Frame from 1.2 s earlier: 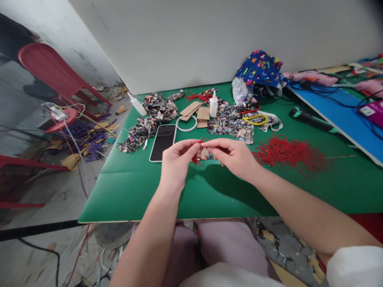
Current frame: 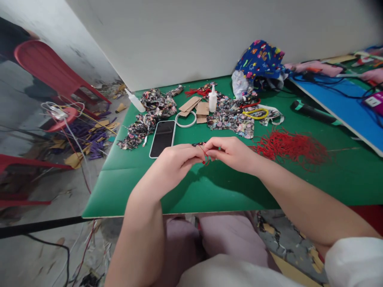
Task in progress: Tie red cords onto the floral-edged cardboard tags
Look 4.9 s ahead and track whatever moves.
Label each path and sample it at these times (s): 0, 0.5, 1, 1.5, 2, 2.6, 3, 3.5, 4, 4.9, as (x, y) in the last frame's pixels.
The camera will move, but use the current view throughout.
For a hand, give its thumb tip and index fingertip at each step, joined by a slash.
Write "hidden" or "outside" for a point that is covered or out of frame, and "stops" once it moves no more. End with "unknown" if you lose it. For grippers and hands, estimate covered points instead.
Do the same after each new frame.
small bunch of red cords: (205, 156) (204, 158) (206, 155) (199, 139) (193, 148) (192, 151) (193, 151) (210, 161) (204, 158) (193, 154)
left hand: (200, 159)/(206, 163) (196, 160)/(206, 161) (204, 155)/(206, 154) (196, 139)/(198, 137) (197, 139)/(198, 138) (198, 140)/(199, 138) (200, 140)/(199, 140) (203, 169)/(212, 169) (204, 161)/(208, 163) (200, 144)/(200, 142)
right hand: (206, 153)/(204, 157) (208, 153)/(199, 154) (206, 151)/(210, 157) (207, 144)/(198, 141) (208, 146)/(197, 143) (211, 145)/(198, 142) (211, 144)/(200, 142) (208, 155)/(207, 159) (209, 159)/(207, 163) (210, 147)/(200, 147)

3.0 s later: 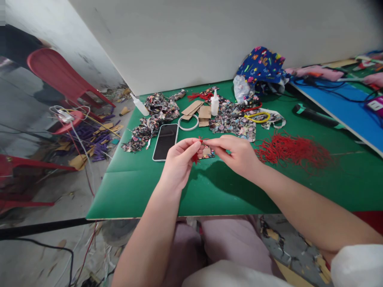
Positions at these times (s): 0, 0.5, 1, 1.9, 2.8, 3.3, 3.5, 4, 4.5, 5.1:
small bunch of red cords: (196, 154) (212, 164) (206, 161) (196, 157) (186, 150) (198, 153) (199, 153) (214, 162) (212, 165) (212, 160)
left hand: (202, 143)/(201, 143) (206, 172)/(215, 172) (206, 164)/(210, 166) (203, 147)/(202, 145) (190, 140)/(189, 139) (204, 143)/(203, 144) (204, 143)/(203, 144) (210, 166)/(212, 166) (208, 170)/(213, 172) (209, 163)/(213, 164)
right hand: (213, 147)/(202, 145) (210, 159)/(209, 162) (212, 162)/(209, 165) (212, 151)/(202, 150) (207, 156)/(203, 154) (204, 152)/(204, 151) (206, 149)/(207, 151) (212, 157)/(212, 160) (214, 164)/(213, 168) (213, 160)/(213, 161)

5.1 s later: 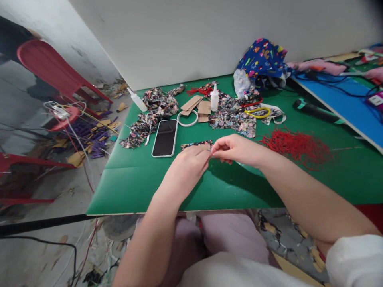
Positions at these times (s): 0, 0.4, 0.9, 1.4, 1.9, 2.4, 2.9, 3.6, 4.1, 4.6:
small bunch of red cords: (212, 155) (211, 152) (209, 146) (204, 141) (205, 139) (206, 140) (209, 144) (205, 148) (206, 147) (206, 153)
left hand: (209, 159)/(213, 159) (207, 154)/(211, 150) (206, 152)/(212, 144) (202, 146)/(207, 129) (207, 145)/(202, 133) (205, 145)/(203, 135) (209, 149)/(203, 128) (201, 144)/(194, 126) (204, 147)/(201, 129) (203, 148)/(200, 129)
right hand: (213, 156)/(213, 157) (210, 150)/(210, 151) (210, 148)/(210, 149) (211, 144)/(206, 144) (214, 142)/(206, 140) (212, 141)/(207, 141) (215, 142)/(210, 142) (210, 142)/(205, 142) (211, 143)/(206, 140) (216, 147)/(204, 146)

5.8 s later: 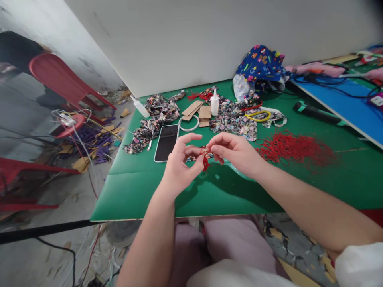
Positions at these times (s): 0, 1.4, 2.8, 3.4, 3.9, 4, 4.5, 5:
small bunch of red cords: (205, 160) (206, 162) (211, 149) (211, 147) (210, 145) stops
left hand: (203, 157)/(200, 138) (205, 158)/(202, 141) (209, 149)/(217, 157) (210, 150)/(215, 156) (208, 149)/(214, 154) (208, 149)/(213, 153) (207, 149)/(211, 158) (207, 150)/(210, 158)
right hand: (210, 149)/(208, 147) (210, 158)/(205, 156) (214, 148)/(211, 149) (217, 149)/(214, 150) (217, 148)/(213, 149) (215, 148)/(212, 148) stops

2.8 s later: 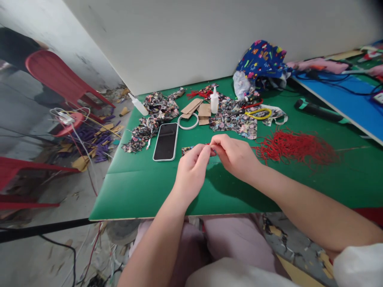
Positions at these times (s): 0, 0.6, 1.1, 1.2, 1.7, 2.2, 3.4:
small bunch of red cords: (211, 147) (210, 146) (209, 144) (209, 144) (206, 143) stops
left hand: (208, 148)/(216, 156) (209, 149)/(214, 155) (208, 148)/(214, 153) (207, 147)/(213, 152) (206, 148)/(210, 157) (206, 149)/(209, 157) (205, 149)/(208, 145)

